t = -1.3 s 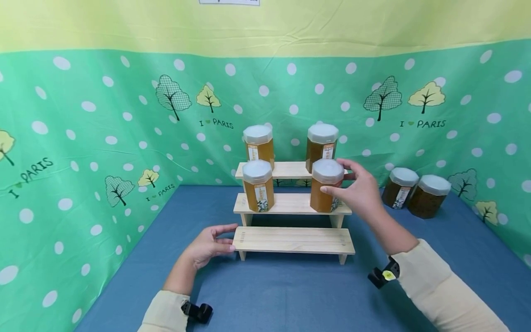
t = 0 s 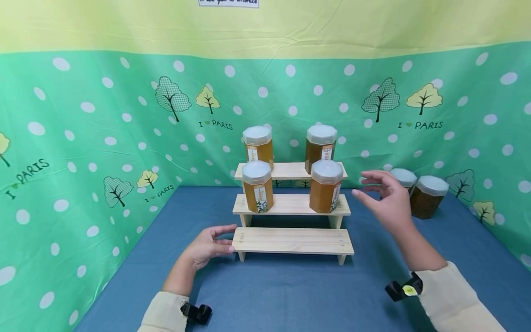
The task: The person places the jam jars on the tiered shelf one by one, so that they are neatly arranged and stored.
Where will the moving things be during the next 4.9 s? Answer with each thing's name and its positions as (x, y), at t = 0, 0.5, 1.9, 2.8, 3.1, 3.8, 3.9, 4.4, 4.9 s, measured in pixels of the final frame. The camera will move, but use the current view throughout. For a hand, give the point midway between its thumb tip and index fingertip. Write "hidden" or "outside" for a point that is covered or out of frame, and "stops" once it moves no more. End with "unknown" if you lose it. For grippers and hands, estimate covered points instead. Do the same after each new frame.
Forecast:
right hand: (357, 183) (382, 185) (433, 191) (443, 187) (442, 186) (438, 187) (438, 187) (439, 187) (439, 192)

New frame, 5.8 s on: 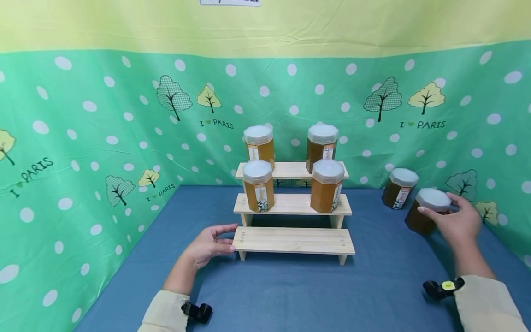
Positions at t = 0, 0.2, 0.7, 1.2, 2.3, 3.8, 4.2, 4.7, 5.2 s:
speckled brown jam jar with pale lid: (427, 211) (427, 213) (423, 216) (418, 218) (406, 220) (382, 222) (368, 223) (345, 223) (325, 224)
right hand: (439, 201) (438, 203) (435, 206) (430, 206) (416, 208) (389, 210) (374, 210) (349, 210) (327, 211)

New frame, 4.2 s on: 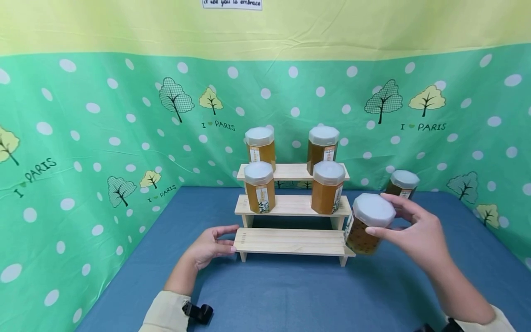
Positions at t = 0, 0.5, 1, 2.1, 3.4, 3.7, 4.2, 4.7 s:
speckled brown jam jar with pale lid: (368, 224) (346, 224) (326, 225) (284, 227) (260, 226) stops
right hand: (375, 211) (349, 211) (328, 212) (280, 214) (254, 215) (259, 214) (275, 217) (294, 221)

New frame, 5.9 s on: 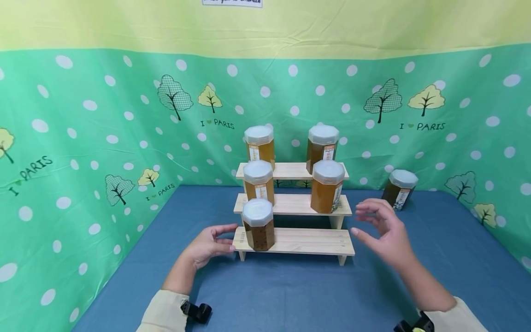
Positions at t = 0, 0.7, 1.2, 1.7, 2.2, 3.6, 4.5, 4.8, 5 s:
right hand: (354, 221) (382, 208) (398, 199) (407, 194) (412, 188) (407, 179) (406, 181) (404, 186) (404, 188)

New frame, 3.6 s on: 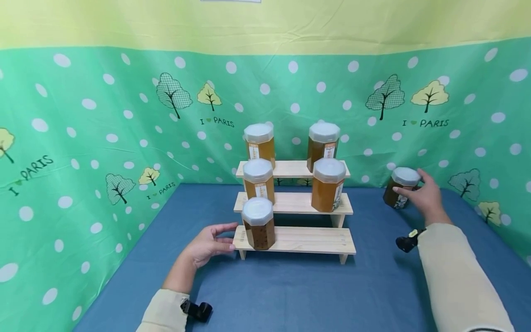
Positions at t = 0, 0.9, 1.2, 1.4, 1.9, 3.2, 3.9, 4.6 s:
dark brown jam jar with pale lid: (402, 188) (400, 192) (399, 196) (399, 199) (399, 203) (395, 209) (390, 213) (380, 217)
right hand: (410, 177) (409, 179) (407, 184) (407, 186) (407, 191) (402, 198) (398, 200) (386, 204)

